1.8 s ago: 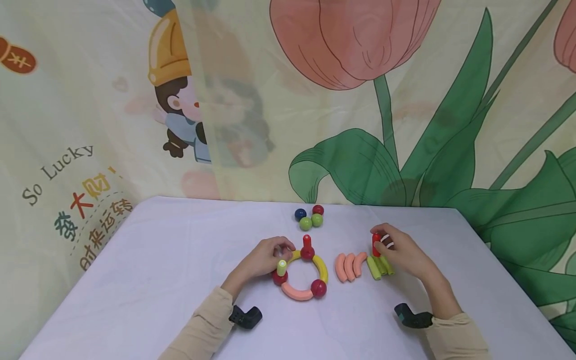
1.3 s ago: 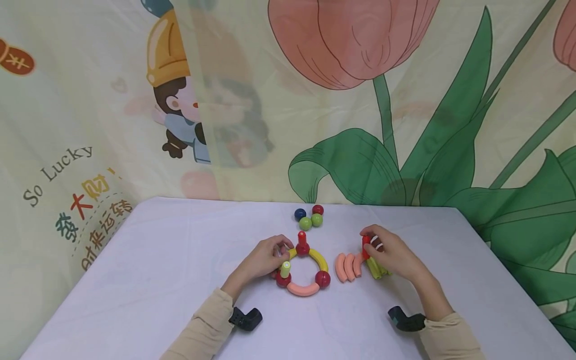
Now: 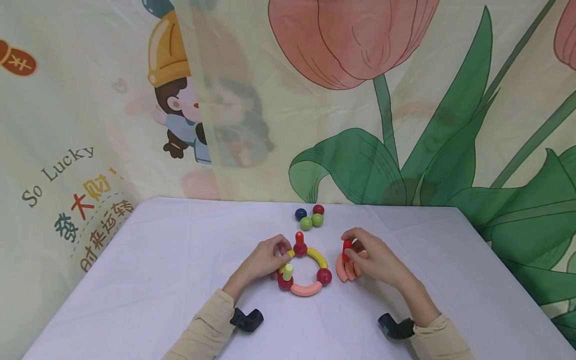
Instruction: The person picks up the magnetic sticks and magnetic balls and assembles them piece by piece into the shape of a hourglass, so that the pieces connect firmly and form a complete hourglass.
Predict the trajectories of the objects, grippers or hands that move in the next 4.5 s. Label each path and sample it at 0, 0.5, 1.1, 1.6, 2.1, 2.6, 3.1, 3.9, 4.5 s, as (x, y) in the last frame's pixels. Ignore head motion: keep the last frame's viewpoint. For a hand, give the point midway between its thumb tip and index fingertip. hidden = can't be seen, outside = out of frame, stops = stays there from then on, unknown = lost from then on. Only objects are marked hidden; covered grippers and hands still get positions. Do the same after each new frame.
red magnetic stick: (347, 251) (339, 254) (332, 259) (328, 262) stops
right hand: (343, 248) (336, 252) (329, 257) (325, 261) (324, 263) (323, 265) (325, 264) (332, 245) (329, 235)

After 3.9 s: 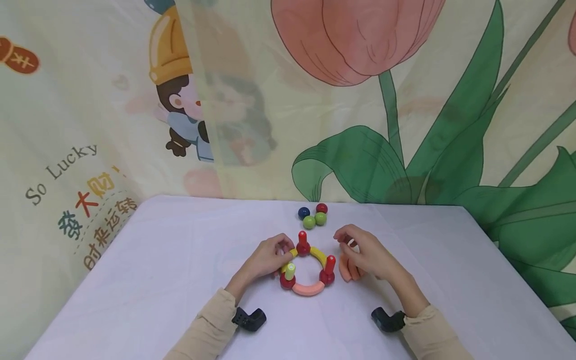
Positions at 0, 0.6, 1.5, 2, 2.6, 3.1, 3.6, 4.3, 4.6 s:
green magnetic ball: (320, 218) (320, 218) (320, 218) (320, 218) (320, 219) (322, 222) (324, 224) (327, 231) (329, 232)
right hand: (336, 244) (332, 235) (326, 223) (323, 220) (317, 221) (318, 223) (320, 225) (323, 232) (325, 233)

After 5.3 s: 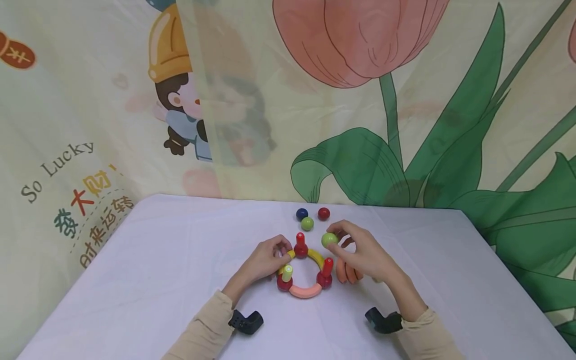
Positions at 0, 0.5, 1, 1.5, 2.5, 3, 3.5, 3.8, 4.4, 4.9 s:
red magnetic stick: (328, 267) (328, 267) (327, 268) (324, 268) (317, 269) stops
green magnetic ball: (329, 241) (330, 252) (331, 253) (326, 253) (311, 255) (306, 256) stops
left hand: (289, 255) (290, 254) (287, 255) (289, 275) (293, 272) (294, 272) (292, 263) (290, 247) (301, 248) (301, 252)
right hand: (325, 242) (329, 254) (328, 262) (323, 268) (314, 271) stops

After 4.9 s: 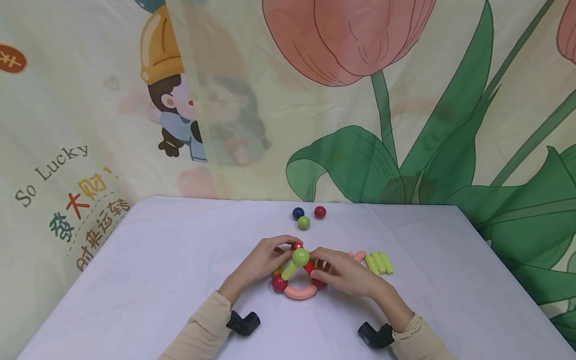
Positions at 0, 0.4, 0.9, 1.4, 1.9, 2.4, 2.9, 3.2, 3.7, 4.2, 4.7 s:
right hand: (306, 271) (306, 270) (307, 269) (319, 264) (332, 258) (351, 251) (365, 249) (371, 249) (380, 258) (381, 259) (380, 251)

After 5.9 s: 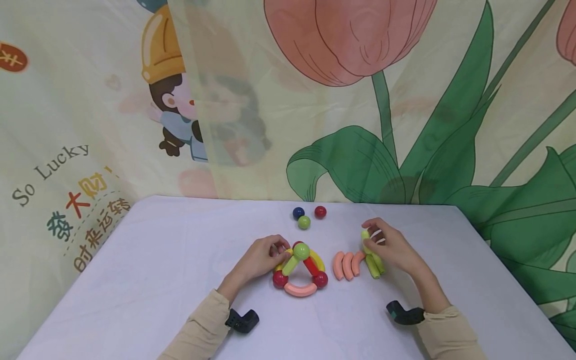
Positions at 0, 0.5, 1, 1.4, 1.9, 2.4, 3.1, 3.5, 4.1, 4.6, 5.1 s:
light green magnetic stick: (365, 241) (353, 242) (344, 235) (334, 235) (325, 231) (317, 235) (314, 236) (310, 237) (306, 239) (303, 237) (298, 232)
right hand: (363, 237) (350, 238) (341, 230) (332, 229) (326, 227) (318, 231) (315, 232) (322, 228) (329, 230) stops

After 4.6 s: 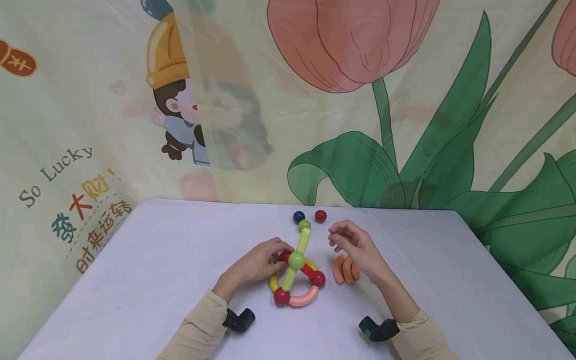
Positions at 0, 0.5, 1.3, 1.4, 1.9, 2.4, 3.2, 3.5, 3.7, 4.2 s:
light green magnetic stick: (379, 267) (379, 267) (379, 267) (379, 267) (379, 267) (379, 267) (379, 267) (378, 265) (378, 262) (374, 254)
left hand: (289, 262) (283, 261) (280, 266) (280, 267) (279, 270) (278, 274) (282, 263) stops
right hand: (330, 235) (331, 236) (341, 237) (343, 238) (354, 245) (366, 252) (372, 262) (372, 259) (372, 257) (371, 248)

